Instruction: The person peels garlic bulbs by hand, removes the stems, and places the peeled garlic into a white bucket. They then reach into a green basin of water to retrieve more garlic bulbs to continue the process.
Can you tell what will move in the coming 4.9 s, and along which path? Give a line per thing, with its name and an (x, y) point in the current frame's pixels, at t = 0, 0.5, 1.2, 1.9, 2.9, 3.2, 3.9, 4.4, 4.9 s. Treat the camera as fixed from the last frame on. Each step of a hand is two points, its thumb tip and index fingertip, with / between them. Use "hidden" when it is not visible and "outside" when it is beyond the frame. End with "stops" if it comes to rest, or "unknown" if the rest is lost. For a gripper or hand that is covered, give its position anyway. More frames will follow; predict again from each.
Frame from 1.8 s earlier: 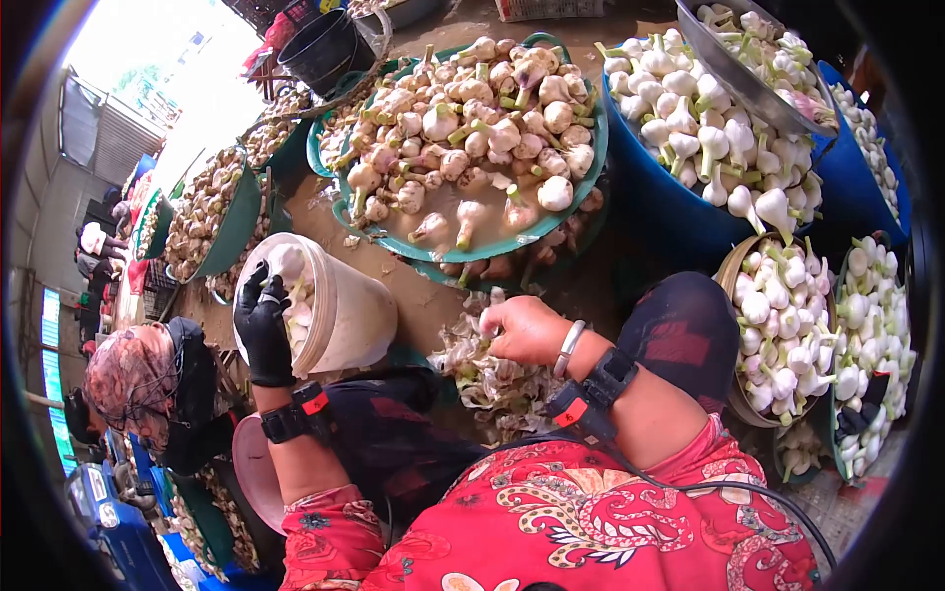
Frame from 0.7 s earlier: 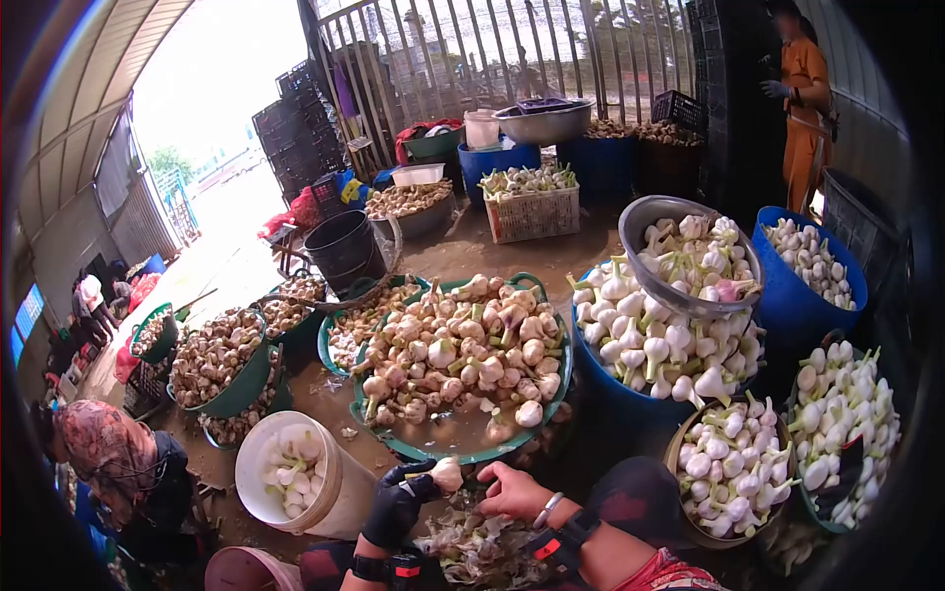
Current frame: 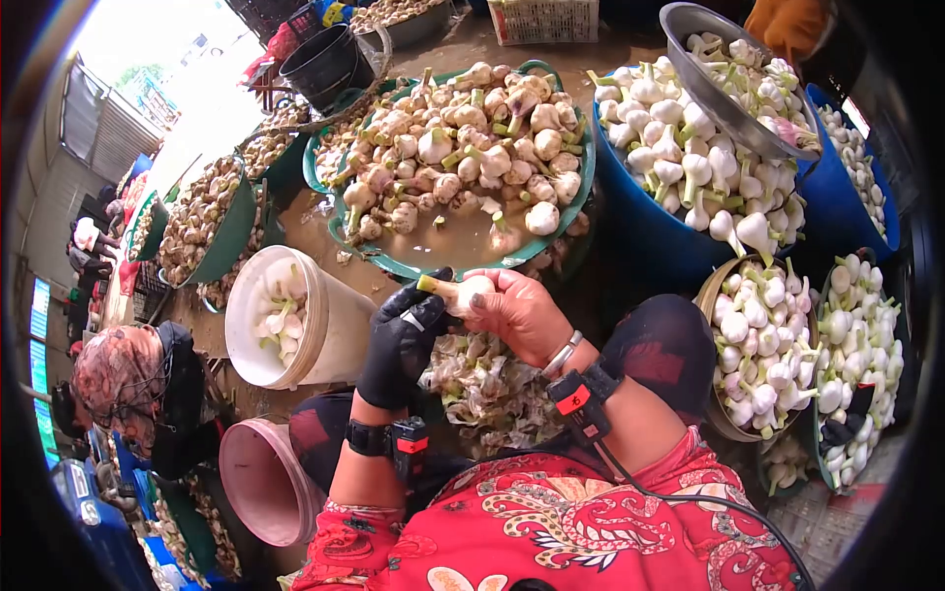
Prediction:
garlic bulb with green stem: (471, 295) (463, 328) (441, 315) (300, 290) hidden hidden hidden hidden hidden
garlic bulb with green stem: (432, 238) (432, 238) (432, 238) (432, 238) (444, 302) (460, 309) (456, 320) (456, 339) (395, 306)
left hand: (434, 299)/(448, 280) (440, 321)/(445, 307) (417, 321)/(433, 307) (287, 299)/(288, 287) (426, 298)/(440, 283) (433, 309)/(449, 294) (430, 329)/(440, 309) (425, 338)/(438, 311) (390, 317)/(393, 303)
right hand: (477, 293)/(465, 277) (472, 303)/(453, 325) (463, 326)/(461, 320) (472, 315)/(473, 316) (449, 328)/(449, 276) (467, 318)/(461, 286) (473, 293)/(457, 304) (472, 313)/(448, 326) (463, 370)/(457, 370)

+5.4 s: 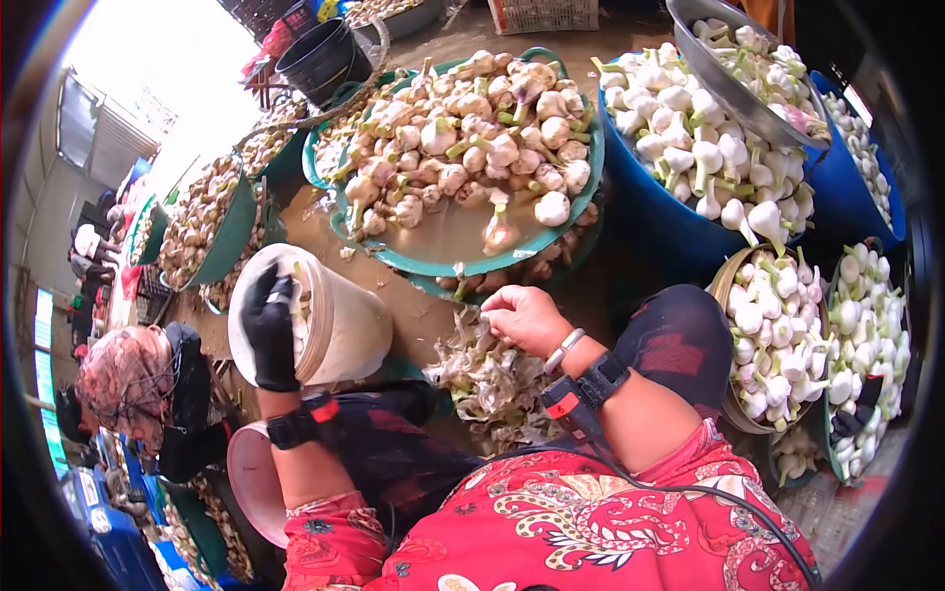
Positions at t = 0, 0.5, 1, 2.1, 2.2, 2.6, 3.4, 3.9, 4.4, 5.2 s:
garlic bulb with green stem: (499, 233) (507, 231) (469, 298) (480, 346) (482, 346) (477, 324) (440, 313) (463, 324) (440, 303) (501, 290)
left hand: (286, 281)/(283, 263) (503, 219)/(498, 214) (447, 306)/(451, 312) (453, 327)/(464, 308) (455, 317)/(460, 291) (447, 324)/(452, 309) (412, 310)/(417, 298) (439, 318)/(442, 302) (415, 312)/(417, 299) (412, 326)/(418, 295)
right hand: (483, 320)/(484, 315) (515, 273)/(519, 260) (471, 325)/(468, 272) (475, 315)/(462, 337) (474, 317)/(474, 344) (477, 291)/(458, 296) (473, 321)/(463, 298) (479, 332)/(483, 327) (464, 308)/(474, 301) (511, 274)/(508, 284)

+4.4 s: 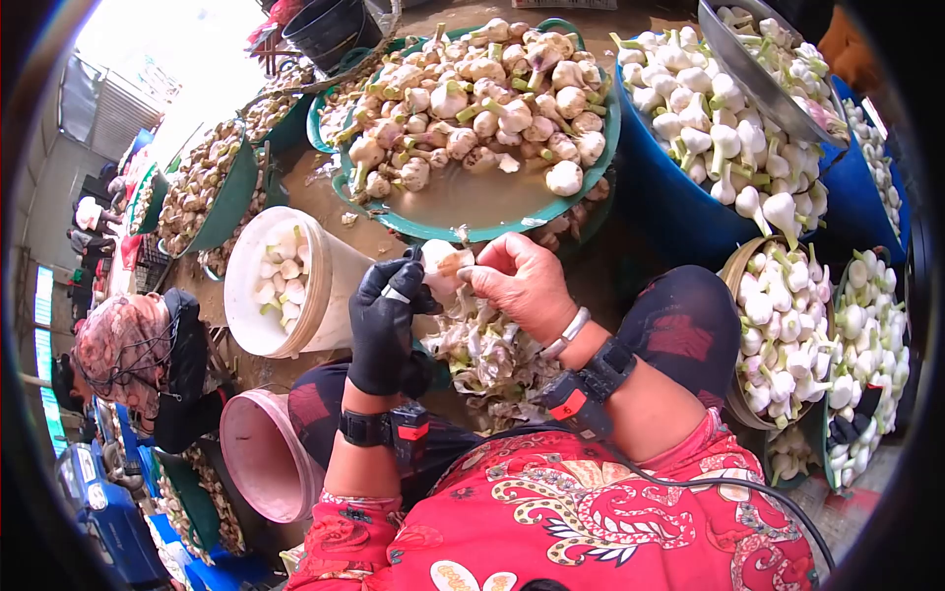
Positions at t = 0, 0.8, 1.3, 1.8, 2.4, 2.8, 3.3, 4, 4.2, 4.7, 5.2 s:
garlic bulb with green stem: (444, 267) (509, 257) hidden hidden hidden hidden hidden hidden hidden hidden hidden
small garlic piece: hidden hidden hidden hidden (484, 286) (444, 285) hidden hidden hidden hidden hidden
round white garlic bulb: (563, 179) (563, 179) (563, 179) (563, 179) (563, 179) (563, 179) (563, 179) (547, 245) (520, 259) (525, 256) (481, 259)
left hand: (417, 276)/(420, 262) (413, 290)/(420, 258) (520, 311)/(521, 305) (558, 316)/(563, 292) (492, 313)/(485, 270) (443, 305)/(439, 262) (521, 204)/(517, 174) (494, 246)/(491, 211) (466, 266)/(477, 237) (469, 258)/(487, 242) (460, 272)/(465, 234)
right hand: (470, 274)/(480, 267) (521, 241)/(516, 251) (601, 185)/(590, 186) (599, 158)/(586, 159) (505, 288)/(509, 271) (501, 322)/(493, 321) (567, 225)/(557, 230) (543, 223)/(538, 215) (496, 280)/(497, 232) (500, 294)/(496, 238) (511, 257)/(499, 246)

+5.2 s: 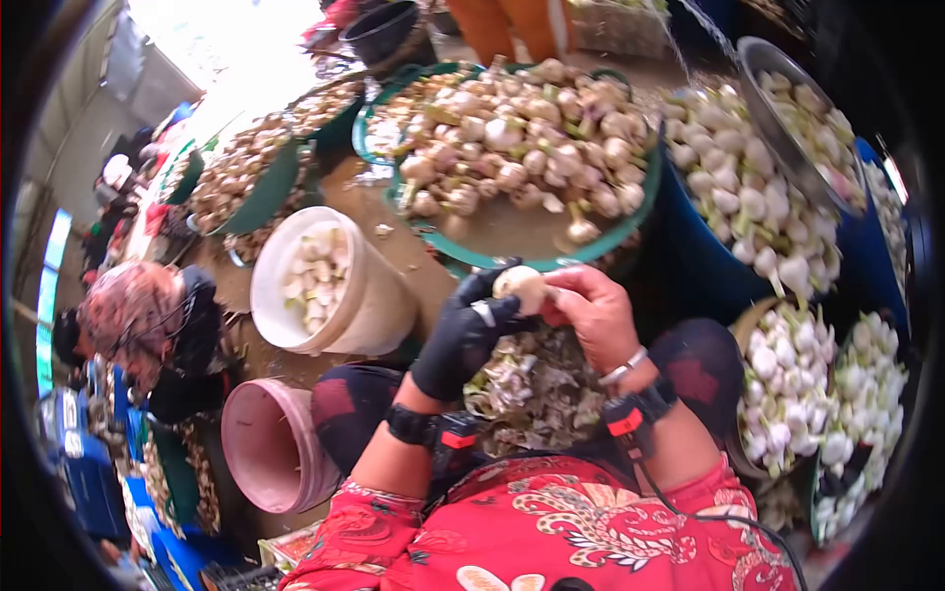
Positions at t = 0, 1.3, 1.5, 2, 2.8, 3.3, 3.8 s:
round white garlic bulb: (520, 290) (509, 312) (513, 315) (512, 314) (511, 314) (499, 317) (518, 325)
left hand: (512, 298)/(517, 265) (525, 338)/(516, 294) (533, 342)/(523, 297) (512, 330)/(524, 289) (531, 345)/(518, 283) (523, 336)/(519, 283) (544, 355)/(529, 302)
right hand: (556, 291)/(546, 280) (550, 314)/(547, 309) (554, 319)/(553, 313) (555, 313)/(539, 287) (546, 322)/(541, 313) (551, 309)/(544, 306) (533, 313)/(550, 318)

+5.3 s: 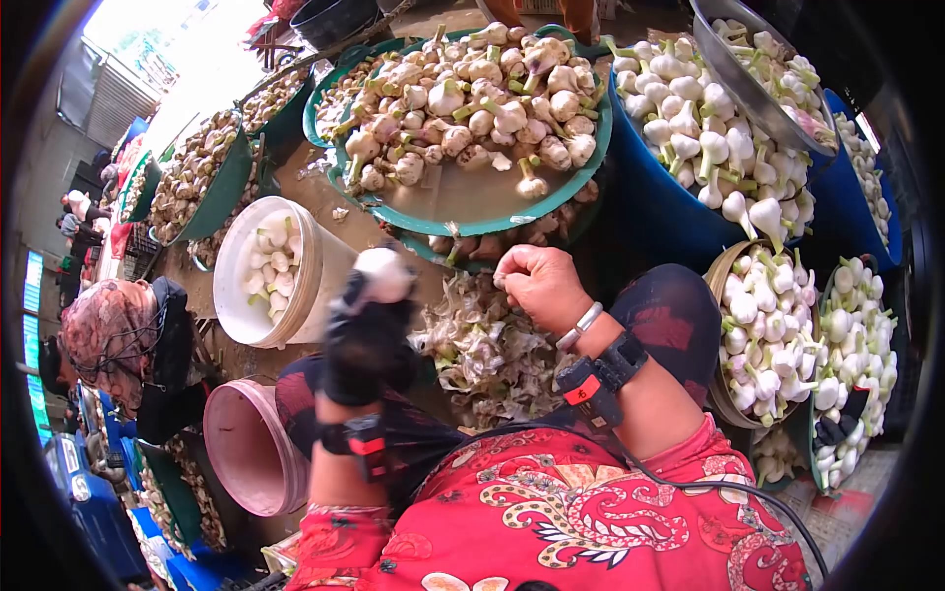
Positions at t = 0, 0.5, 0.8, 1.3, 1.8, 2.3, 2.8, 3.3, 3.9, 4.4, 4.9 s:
small brownish garlic bulb: (532, 186) (532, 186) (537, 186) (516, 214) (490, 240) (493, 251) (486, 271) (454, 257) hidden hidden hidden
garlic bulb with pale stem: (474, 157) (474, 157) (474, 157) (474, 157) (474, 157) (474, 157) (474, 157) (474, 157) (474, 157) (484, 135) (497, 227)
left hand: (386, 298)/(378, 270) (358, 247)/(365, 224) (532, 177)/(531, 170) (503, 232)/(509, 193) (449, 233)/(464, 222) (462, 246)/(473, 234) (450, 265)/(455, 240) (425, 257)/(433, 249) (278, 242)/(276, 224) (502, 113)/(497, 106) (479, 221)/(487, 207)
right hand: (501, 283)/(495, 281) (517, 272)/(506, 274) (560, 218)/(560, 221) (508, 238)/(515, 178) (484, 257)/(484, 220) (492, 249)/(482, 228) (501, 247)/(477, 264) (485, 274)/(484, 266) (506, 282)/(501, 278) (543, 217)/(537, 205) (493, 248)/(503, 191)

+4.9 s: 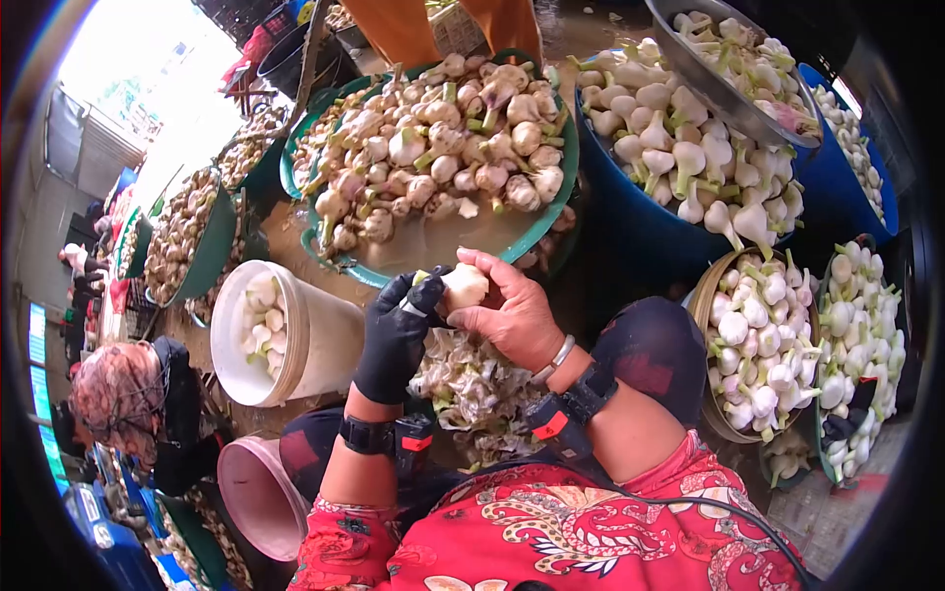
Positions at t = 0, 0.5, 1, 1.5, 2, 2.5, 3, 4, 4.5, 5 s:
garlic bulb with pale stem: (462, 287) (464, 295) (460, 316) (463, 341) (390, 315) (434, 321) hidden hidden hidden hidden
garlic bulb with brownish stem: (378, 225) (378, 225) (378, 225) (378, 225) (378, 225) (378, 225) (378, 225) (448, 311) (454, 314) (456, 317)
left hand: (437, 292)/(445, 275) (426, 305)/(441, 299) (430, 322)/(437, 314) (421, 352)/(432, 320) (382, 347)/(377, 324) (401, 332)/(414, 318) (245, 327)/(244, 312) (434, 328)/(425, 296) (424, 318)/(435, 307) (432, 328)/(437, 320)
right hand: (453, 318)/(459, 256) (461, 306)/(459, 268) (465, 299)/(449, 297) (462, 318)/(446, 326) (480, 298)/(468, 299) (447, 333)/(460, 337) (477, 371)/(475, 366) (446, 297)/(442, 283) (451, 332)/(448, 293) (457, 308)/(449, 293)

